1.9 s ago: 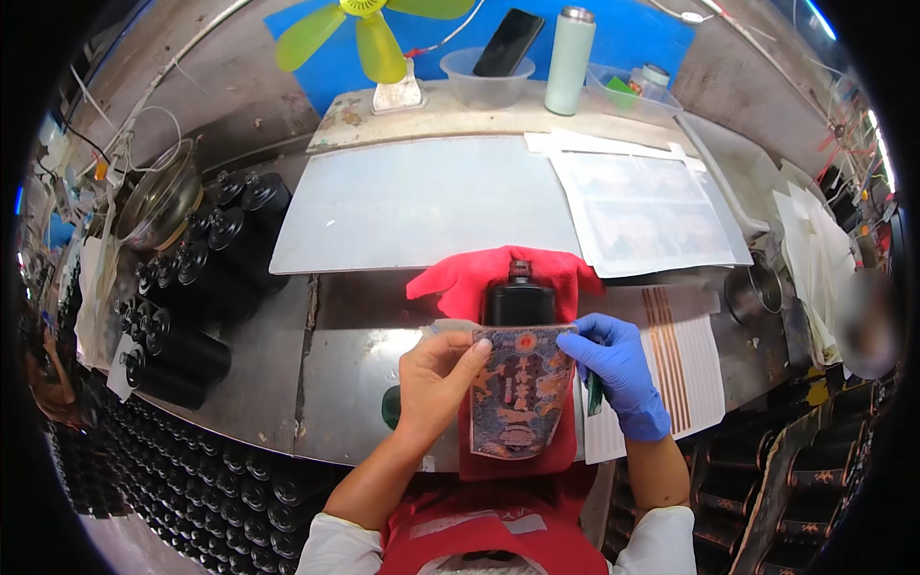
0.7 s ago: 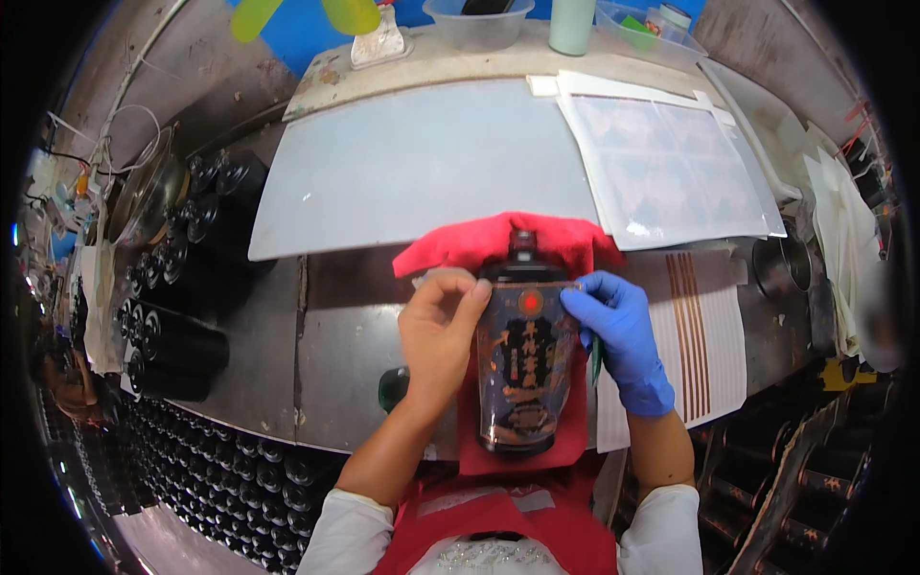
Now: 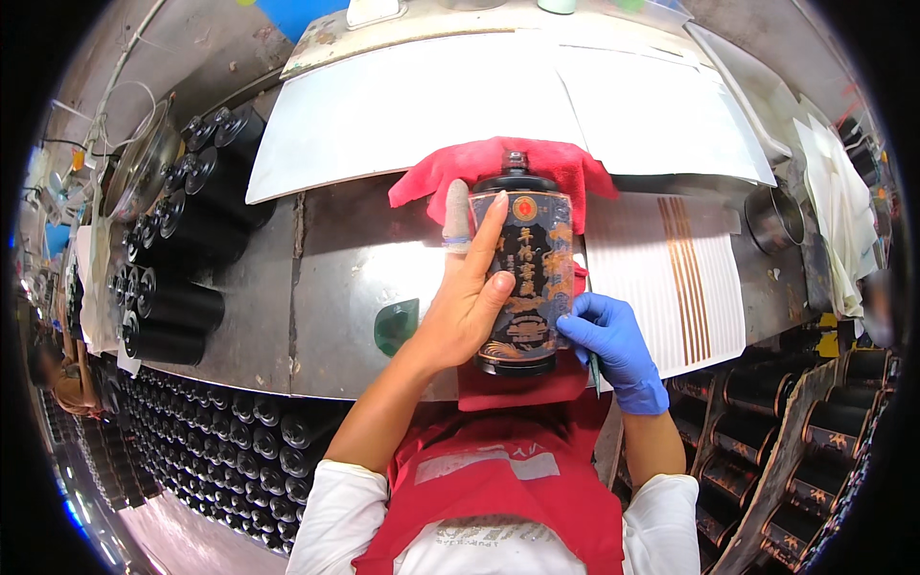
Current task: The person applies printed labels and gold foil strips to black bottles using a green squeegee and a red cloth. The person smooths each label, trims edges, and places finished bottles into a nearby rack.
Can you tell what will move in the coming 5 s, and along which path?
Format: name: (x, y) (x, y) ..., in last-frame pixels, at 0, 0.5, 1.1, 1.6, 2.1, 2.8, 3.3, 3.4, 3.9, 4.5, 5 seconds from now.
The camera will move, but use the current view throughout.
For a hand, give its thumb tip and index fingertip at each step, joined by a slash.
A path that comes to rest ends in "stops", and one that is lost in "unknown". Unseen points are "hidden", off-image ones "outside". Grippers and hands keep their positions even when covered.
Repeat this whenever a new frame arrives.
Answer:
green squeegee: (595, 371) (596, 376) (605, 368) (594, 321) (605, 395) (602, 369) (585, 349) (599, 346) (587, 315) (590, 325) (600, 364)
left hand: (516, 274)/(501, 201) (513, 290)/(499, 215) (518, 272)/(510, 199) (531, 298)/(512, 209) (537, 323)/(534, 226) unknown
right hand: (560, 322)/(562, 324) (558, 327)/(561, 332) (570, 315)/(566, 311) (562, 266)/(563, 267) (568, 344)/(568, 343) (564, 318)/(555, 289) (541, 295)/(539, 252) (547, 298)/(537, 261) (547, 225)/(521, 227) (545, 248)/(527, 233) (551, 302)/(538, 279)

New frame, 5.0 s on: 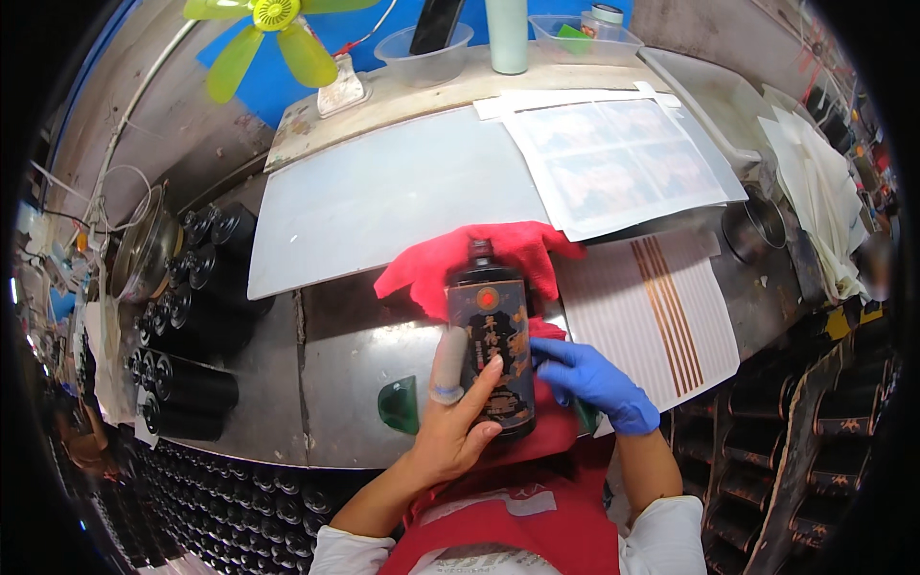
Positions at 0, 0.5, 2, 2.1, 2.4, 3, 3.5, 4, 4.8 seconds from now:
green rounded squeegee: (398, 404) (398, 404) (392, 405) (393, 399) (453, 324) (450, 362) (462, 394) (443, 380) (453, 394)
green squeegee: (585, 415) (586, 402) (530, 437) (551, 419) (531, 320) (534, 355) (531, 368) (552, 358) (561, 370)
left hand: (508, 425)/(489, 358) (488, 368)/(448, 298) (408, 403)/(387, 382) (406, 394)/(388, 373) (454, 297)/(438, 285) (453, 346)/(436, 331) (465, 377)/(446, 359) (434, 367)/(424, 356) (452, 396)/(455, 383)
right hand: (531, 368)/(519, 346) (538, 378)/(525, 347) (532, 442)/(535, 425) (546, 416)/(557, 398) (534, 305)/(543, 273) (539, 341)/(552, 306) (534, 363)/(549, 328) (552, 345)/(559, 320) (560, 382)/(564, 361)

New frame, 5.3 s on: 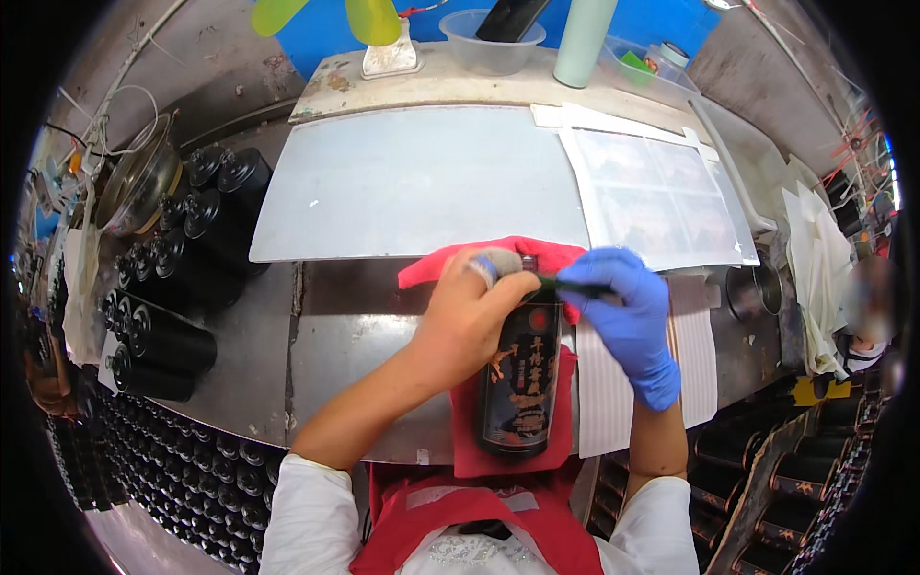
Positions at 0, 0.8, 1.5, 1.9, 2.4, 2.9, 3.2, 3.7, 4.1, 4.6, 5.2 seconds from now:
green rounded squeegee: (526, 283) (489, 233) (497, 443) (485, 469) (508, 317) (389, 400) stops
green squeegee: (578, 289) (546, 246) (543, 444) (547, 470) (563, 310) (706, 407) (643, 457) (653, 485) (678, 450) (715, 385) (698, 368)
gold foil strip: hidden hidden hidden hidden hidden hidden (670, 351) (665, 405) (658, 464) (591, 313) (590, 308)
left hand: (507, 305)/(522, 284) (486, 245)/(491, 226) (468, 450)/(495, 452) (470, 488)/(496, 481) (490, 332)/(500, 313) (385, 391)/(383, 376) (455, 443)/(419, 364) (499, 436)/(479, 371) (640, 468)/(647, 432) (489, 309)/(489, 307) (498, 297)/(489, 295)
right hand: (568, 305)/(569, 282) (546, 262)/(544, 231) (566, 452)/(559, 448) (565, 479)/(565, 472) (565, 323)/(567, 295) (722, 373)/(712, 383) (665, 419)/(656, 426) (675, 438)/(672, 438) (677, 457)/(686, 449) (703, 315)/(701, 322) (687, 304)/(684, 313)

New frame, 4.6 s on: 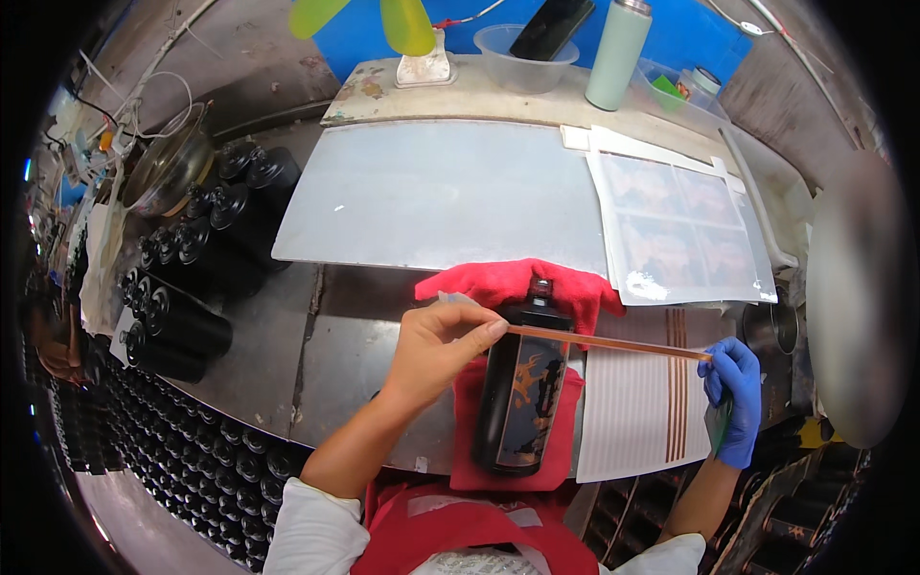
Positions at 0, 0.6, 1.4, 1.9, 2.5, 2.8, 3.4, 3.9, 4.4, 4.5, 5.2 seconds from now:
printed decal label: (535, 392) (535, 392) (535, 392) (534, 386) (508, 383) hidden hidden hidden hidden hidden hidden
green squeegee: (720, 425) (705, 406) (696, 399) (678, 389) (645, 390) (619, 389) (598, 389) (609, 408) (582, 428) (582, 429) (574, 428)
gold foil strip: (604, 342) (604, 335) (592, 334) (581, 327) (550, 325) (539, 320) stops
left hand: (501, 330)/(501, 328) (512, 319)/(503, 316) (502, 310)/(484, 313) (537, 465)/(557, 432) (536, 474)/(543, 436) (530, 504)/(516, 434) (546, 482)/(552, 421) (502, 413)/(474, 338) (536, 320)/(510, 247) (536, 316)/(505, 245) (547, 318)/(506, 243)
right hand: (716, 354)/(714, 360) (702, 340)/(698, 349) (692, 339)/(688, 346) (671, 329)/(670, 337) (629, 330)/(629, 337) (598, 325)/(599, 331) (571, 322)/(572, 330) (588, 339)/(590, 344) (558, 364)/(558, 369) (558, 363)/(557, 369) (562, 357)/(558, 365)

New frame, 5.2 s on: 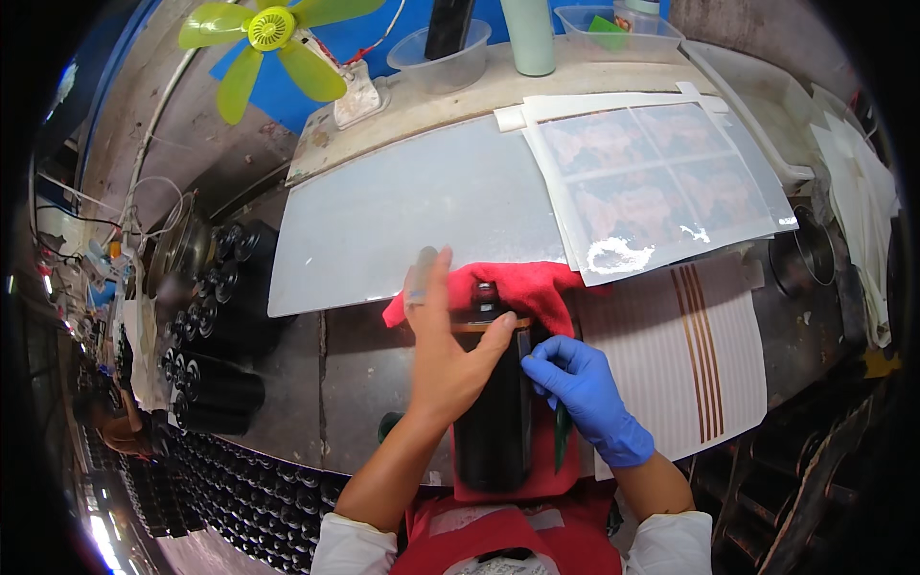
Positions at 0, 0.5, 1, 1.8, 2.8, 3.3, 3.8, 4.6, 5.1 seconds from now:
printed decal label: hidden hidden (490, 399) (455, 380) (507, 398) stops
green squeegee: (561, 431) (592, 339) (558, 347) (508, 330) (576, 359) (673, 470) (661, 527) (705, 491) (708, 473)
gold foil strip: (489, 326) (485, 320) (489, 319) (465, 319) (491, 313) stops
gold foil strip: hidden hidden hidden hidden hidden (709, 348) (676, 414) (571, 466) (581, 456)
left hand: (502, 321)/(441, 256) (547, 483)/(535, 413) (501, 482)/(441, 394) (524, 471)/(525, 426) (516, 489)/(455, 402) (510, 469)/(458, 399) (559, 543)/(564, 474) (463, 484)/(460, 482) (481, 481)/(469, 475)
right hand: (533, 358)/(534, 365) (582, 344)/(599, 290) (559, 343)/(569, 299) (523, 333)/(531, 289) (582, 355)/(586, 321) (708, 427)/(700, 435) (677, 475)/(677, 472) (693, 437)/(694, 442) (694, 420)/(694, 426)

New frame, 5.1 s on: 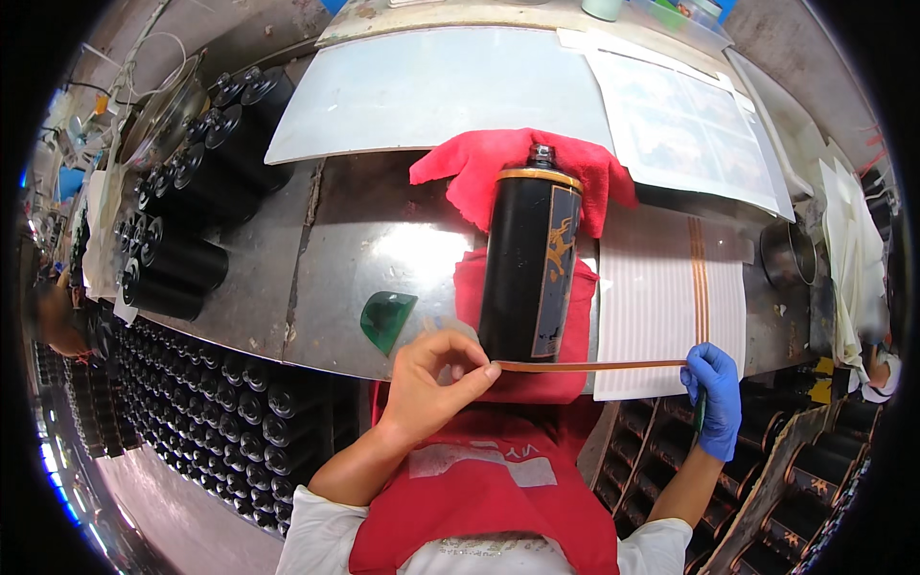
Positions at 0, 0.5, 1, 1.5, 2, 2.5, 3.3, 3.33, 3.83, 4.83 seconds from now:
printed decal label: (556, 270) (556, 270) (556, 270) (519, 267) hidden hidden (573, 270) stops
green squeegee: (700, 411) (697, 408) (674, 399) (623, 418) (595, 427) (591, 423) (578, 417) (577, 417) (563, 422) (540, 396)
gold foil strip: (591, 365) (592, 367) (567, 359) (532, 368) (516, 372) (525, 371) (512, 370) (512, 370) (515, 365) (491, 358)
left hand: (493, 373)/(481, 364) (506, 365)/(477, 344) (523, 383)/(510, 316) (501, 374)/(455, 268) (514, 386)/(465, 268) (534, 377)/(533, 283) (513, 396)/(479, 273) (512, 397)/(475, 272) (517, 359)/(480, 264) (520, 355)/(490, 256)
right hand: (692, 355)/(690, 363) (686, 357)/(685, 363) (662, 350)/(663, 355) (618, 360)/(621, 365) (576, 370)/(579, 372) (567, 364)/(568, 366) (561, 357)/(562, 355) (561, 358)/(562, 355) (549, 355)/(552, 354) (537, 396)/(557, 356)

